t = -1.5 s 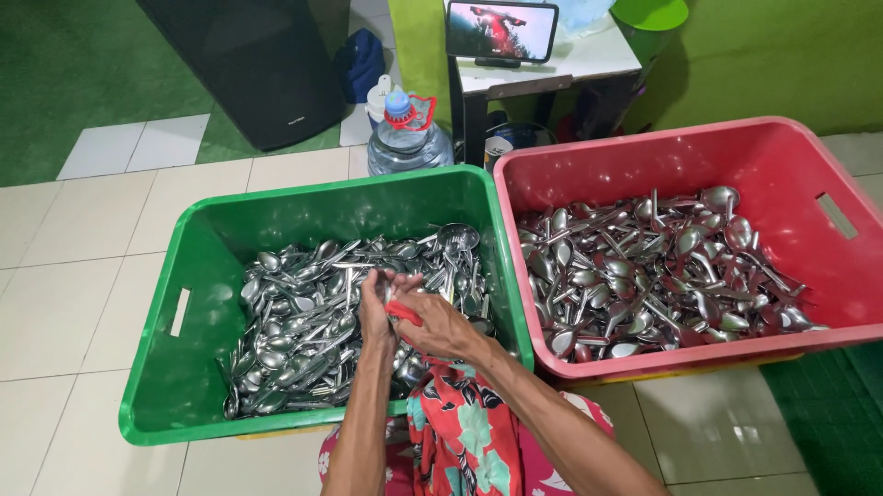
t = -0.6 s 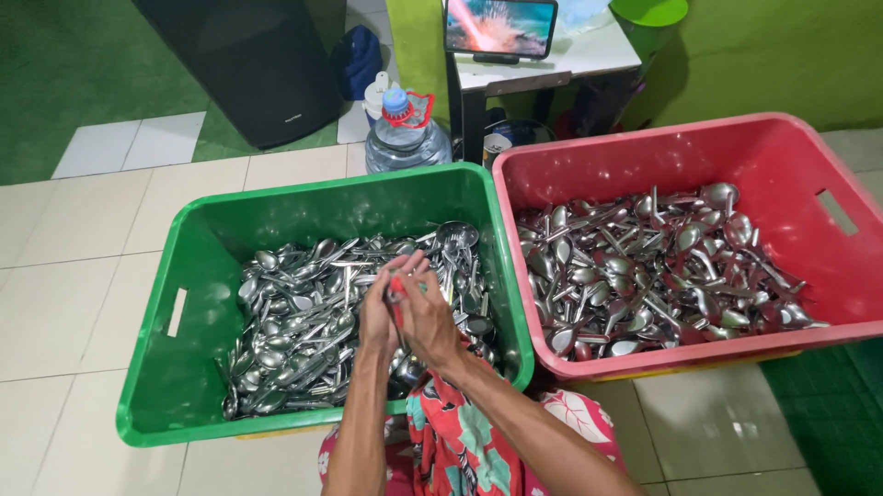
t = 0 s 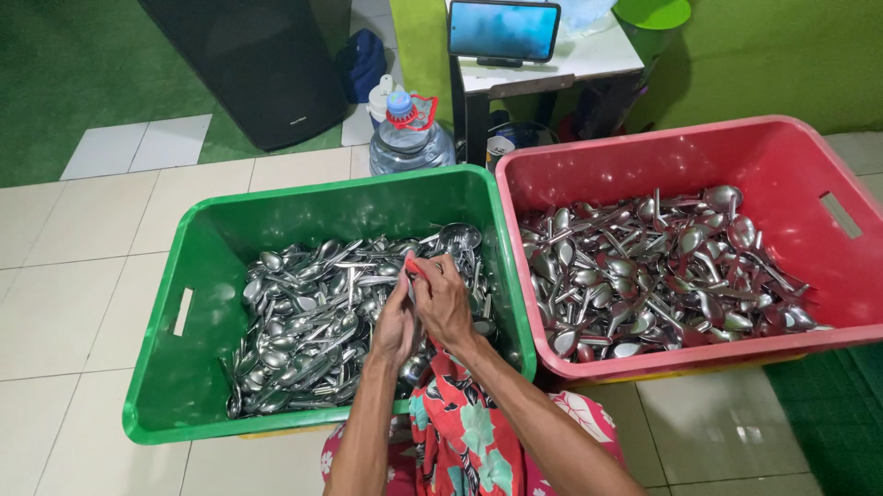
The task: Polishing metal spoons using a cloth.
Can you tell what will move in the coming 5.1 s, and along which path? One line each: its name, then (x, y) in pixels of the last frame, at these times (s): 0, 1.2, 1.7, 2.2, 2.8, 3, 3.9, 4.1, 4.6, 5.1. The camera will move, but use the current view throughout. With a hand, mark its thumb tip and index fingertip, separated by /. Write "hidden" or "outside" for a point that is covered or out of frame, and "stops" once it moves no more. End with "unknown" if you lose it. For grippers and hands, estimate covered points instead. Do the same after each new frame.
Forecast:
metal spoon: (408, 296) (362, 301) (384, 301) (388, 294) (381, 297) stops
left hand: (404, 278)/(411, 258) (331, 280)/(343, 279) (363, 273)/(388, 268) (369, 279)/(394, 268) (363, 280)/(385, 275) (364, 279)/(385, 276) (368, 281)/(389, 280) stops
right hand: (418, 279)/(408, 265) (389, 344)/(372, 341) (408, 300)/(400, 289) (395, 310)/(389, 297) (396, 327)/(389, 328) stops

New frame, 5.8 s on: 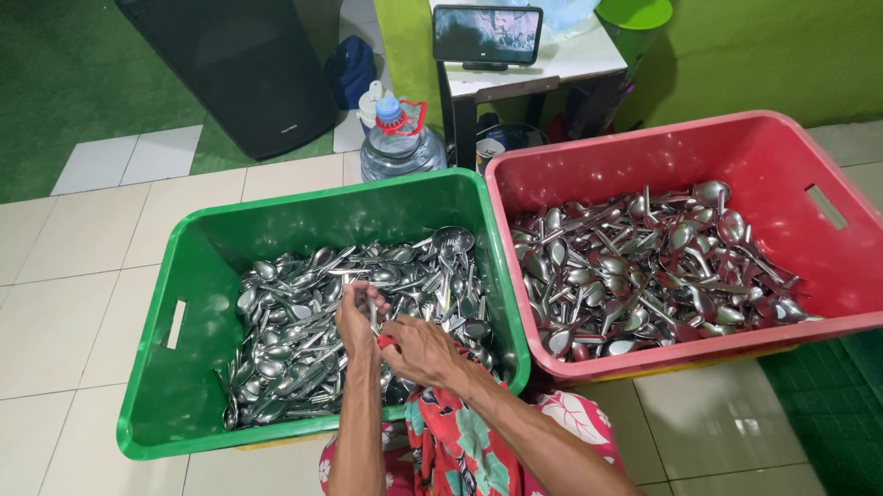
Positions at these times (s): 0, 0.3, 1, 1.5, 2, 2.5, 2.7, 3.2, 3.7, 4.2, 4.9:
red floral cloth: (458, 434) (459, 434) (458, 421) (459, 423) (459, 405) (459, 419) (460, 430) (456, 425) (458, 444) (453, 411) (448, 365)
metal spoon: (370, 310) (368, 310) (398, 317) (405, 300) (412, 284) (390, 290) (381, 293) (376, 294) (446, 225) hidden hidden
left hand: (345, 285)/(365, 284) (340, 285)/(361, 281) (384, 277)/(397, 256) (406, 282)/(400, 264) (416, 293)/(419, 299) (382, 277)/(400, 262) (357, 277)/(394, 269) (355, 282)/(388, 274) (387, 236)/(408, 230) (339, 302)/(337, 302) (337, 310)/(331, 314)
right hand: (396, 345)/(387, 345) (395, 340)/(387, 342) (395, 298)/(397, 303) (406, 285)/(409, 281) (425, 265)/(422, 259) (396, 293)/(390, 285) (392, 319)/(384, 315) (394, 316)/(392, 319) (404, 360)/(415, 364) (463, 252)/(463, 249) (449, 272)/(449, 248)

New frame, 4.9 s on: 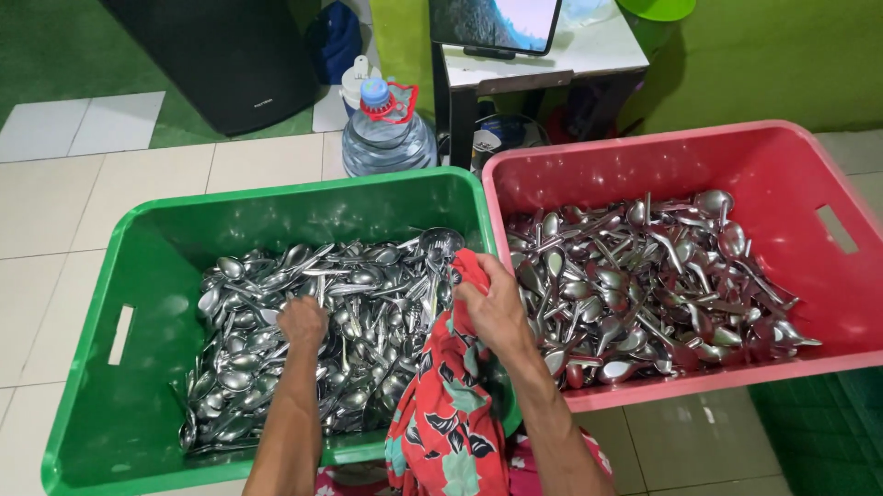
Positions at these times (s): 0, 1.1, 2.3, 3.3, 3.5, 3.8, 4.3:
red floral cloth: (448, 400) (450, 415) (453, 421) (453, 429) (455, 416) (455, 419) (451, 410)
metal spoon: hidden (317, 285) (409, 269) (419, 299) (432, 299) (428, 300) (385, 260)
left hand: (317, 312)/(310, 315) (326, 282)/(331, 285) (390, 301)/(404, 306) (414, 310)/(422, 321) (421, 316)/(425, 327) (415, 312)/(423, 325) (376, 302)/(391, 311)
right hand: (452, 293)/(451, 263) (450, 281)/(459, 258) (446, 274)/(445, 257) (435, 284)/(432, 281) (452, 273)/(450, 266) (448, 267)/(448, 261) (462, 259)/(461, 258)

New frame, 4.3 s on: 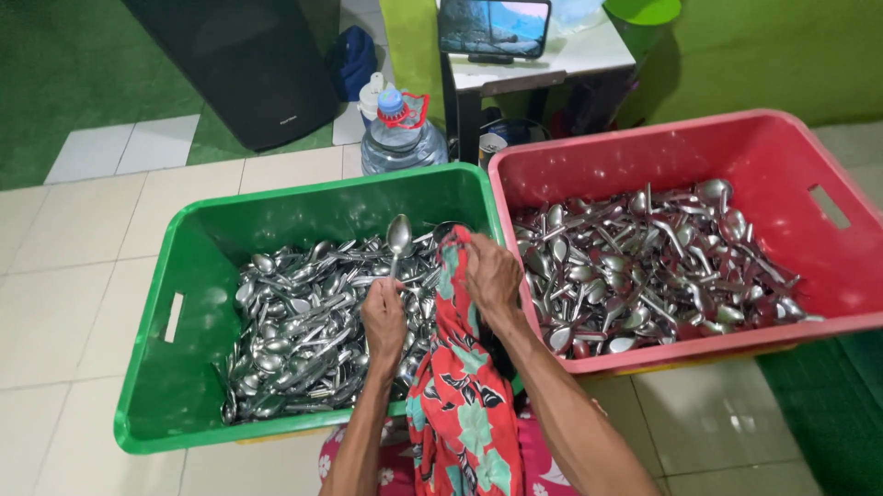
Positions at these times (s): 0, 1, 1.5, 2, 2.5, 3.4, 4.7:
metal spoon: (397, 248) (419, 282) (440, 291) hidden hidden (422, 264) (413, 261)
left hand: (389, 286)/(404, 295) (427, 293)/(437, 308) (442, 299)/(451, 316) (446, 307)/(457, 322) (411, 286)/(416, 269) (408, 268)/(420, 251) (411, 290)/(424, 290)
right hand: (468, 247)/(467, 247) (444, 257)/(448, 254) (470, 248)/(471, 262) (481, 241)/(470, 243) (478, 246)/(470, 257) (445, 266)/(434, 266) (450, 266)/(442, 272)

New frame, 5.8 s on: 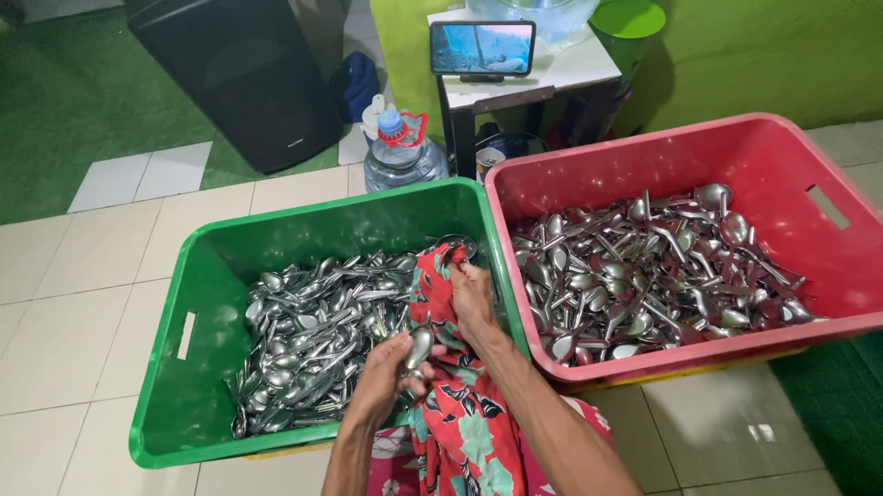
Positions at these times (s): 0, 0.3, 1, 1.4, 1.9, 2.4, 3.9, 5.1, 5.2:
red floral cloth: (462, 397) (460, 395) (459, 397) (462, 428) (464, 428) (459, 428) (459, 415) (458, 428) (454, 411)
metal spoon: (419, 344) (415, 347) (415, 333) (407, 264) (378, 272) (306, 271) hidden (329, 269) (359, 273)
left hand: (407, 336)/(427, 338) (405, 338)/(427, 341) (425, 344)/(427, 346) (412, 332)/(408, 301) (378, 291)/(403, 284) (322, 282)/(339, 270) (359, 327)/(361, 326) (330, 292)/(351, 287) (356, 300)/(373, 293)
right hand: (449, 268)/(443, 276) (450, 263)/(446, 276) (453, 268)/(449, 281) (410, 302)/(410, 324) (393, 319)/(409, 337) (402, 316)/(404, 335) (429, 285)/(419, 292) (408, 307)/(404, 315) (428, 289)/(427, 289)

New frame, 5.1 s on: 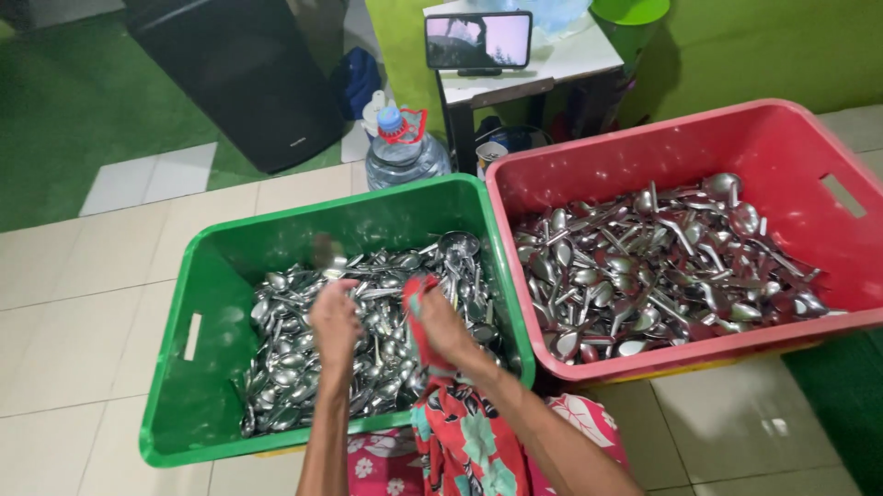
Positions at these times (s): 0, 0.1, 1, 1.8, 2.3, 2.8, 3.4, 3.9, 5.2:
red floral cloth: (462, 420) (459, 404) (467, 427) (462, 388) (464, 382) (454, 383) (460, 375) (473, 377) (462, 345)
metal spoon: (330, 265) (360, 268) (404, 321) hidden hidden hidden hidden hidden hidden
left hand: (331, 287)/(353, 282) (358, 295)/(375, 288) (395, 340)/(394, 325) (429, 297)/(434, 294) (439, 304)/(435, 308) (380, 265)/(400, 276) (424, 288)/(433, 297) (372, 324)/(372, 324) (376, 305)/(372, 313)
right hand: (410, 301)/(407, 309) (430, 282)/(429, 282) (419, 287)/(414, 282) (438, 261)/(439, 247) (453, 260)/(448, 239) (426, 270)/(421, 267) (476, 235)/(506, 203) (515, 226)/(530, 213) (489, 225)/(489, 226)

